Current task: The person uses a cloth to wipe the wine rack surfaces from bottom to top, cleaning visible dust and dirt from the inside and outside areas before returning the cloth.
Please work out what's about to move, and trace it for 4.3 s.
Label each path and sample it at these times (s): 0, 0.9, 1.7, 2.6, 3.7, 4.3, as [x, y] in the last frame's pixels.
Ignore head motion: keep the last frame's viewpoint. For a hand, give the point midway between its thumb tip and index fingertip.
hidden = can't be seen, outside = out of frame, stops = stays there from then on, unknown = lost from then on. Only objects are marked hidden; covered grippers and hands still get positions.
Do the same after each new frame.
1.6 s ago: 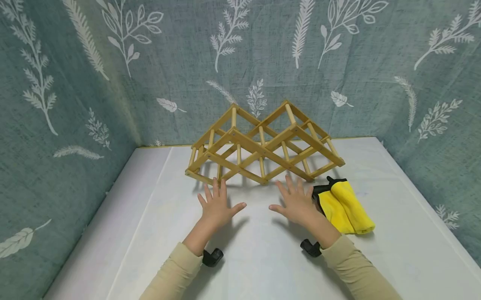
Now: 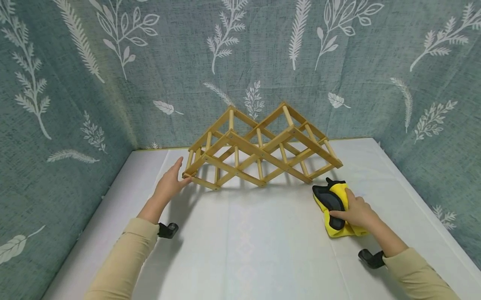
yellow and black cloth: [338, 208] [336, 207] [339, 168] [309, 147] [345, 166] [321, 159]
right hand: [330, 200] [330, 199] [341, 159] [305, 138] [343, 156] [318, 149]

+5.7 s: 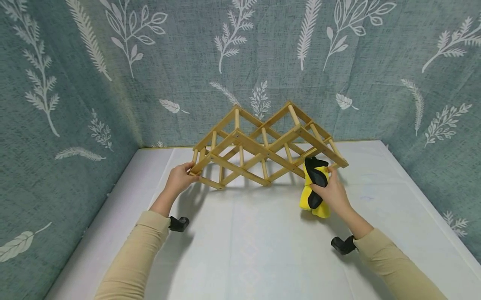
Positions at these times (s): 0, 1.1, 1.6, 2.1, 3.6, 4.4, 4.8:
yellow and black cloth: [316, 187] [295, 184] [273, 175] [253, 164] [311, 193] [270, 178] [250, 167]
right hand: [312, 174] [297, 174] [272, 165] [250, 152] [308, 181] [270, 165] [248, 152]

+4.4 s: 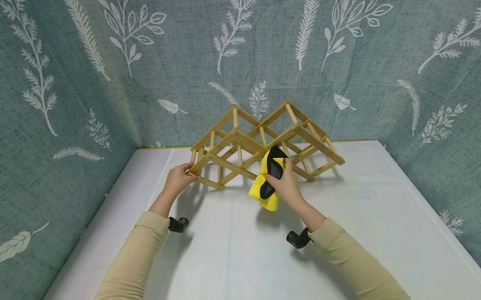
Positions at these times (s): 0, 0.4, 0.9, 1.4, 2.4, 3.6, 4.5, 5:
yellow and black cloth: [269, 178] [249, 166] [233, 166] [266, 198] [251, 192] [238, 189] [216, 180] [230, 187]
right hand: [269, 165] [247, 152] [230, 153] [263, 185] [250, 179] [237, 178] [214, 169] [227, 175]

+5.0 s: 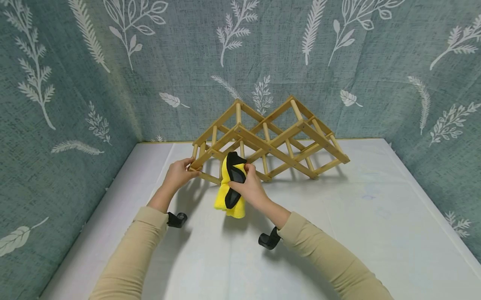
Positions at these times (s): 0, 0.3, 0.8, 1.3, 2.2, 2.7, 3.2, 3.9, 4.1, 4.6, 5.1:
yellow and black cloth: [232, 185] [232, 194] [218, 199] [214, 196] [220, 198] [246, 206] [293, 198] [324, 192] [331, 189] [353, 180] [341, 186]
right hand: [230, 172] [228, 181] [215, 190] [211, 186] [213, 187] [233, 193] [281, 189] [316, 182] [324, 179] [349, 172] [336, 179]

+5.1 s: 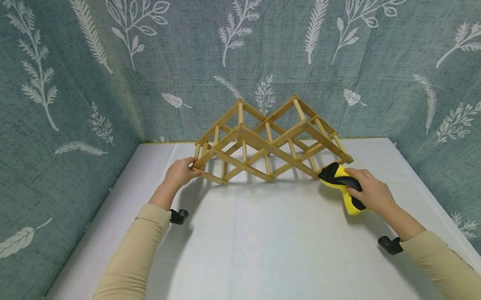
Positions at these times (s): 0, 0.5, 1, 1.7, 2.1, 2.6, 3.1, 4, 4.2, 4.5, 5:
yellow and black cloth: [345, 187] [336, 184] [356, 181] [316, 194] [304, 207] [304, 206] [302, 205] [285, 190] [294, 183] [304, 182] [337, 163]
right hand: [339, 179] [331, 176] [351, 172] [305, 181] [291, 193] [296, 203] [296, 208] [280, 186] [289, 180] [301, 177] [337, 159]

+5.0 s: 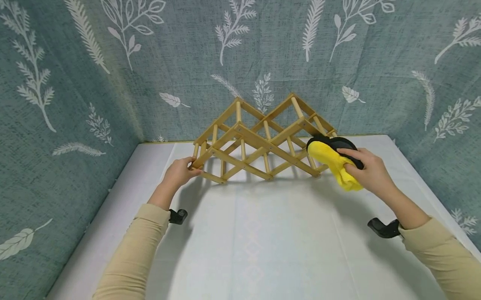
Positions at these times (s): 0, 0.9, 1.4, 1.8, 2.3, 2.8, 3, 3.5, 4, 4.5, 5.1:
yellow and black cloth: [335, 161] [313, 169] [330, 165] [348, 159] [316, 173] [266, 190] [256, 192] [235, 191] [241, 183] stops
right hand: [335, 157] [311, 165] [328, 159] [348, 155] [315, 171] [262, 186] [251, 188] [230, 188] [236, 178] [241, 181] [236, 181]

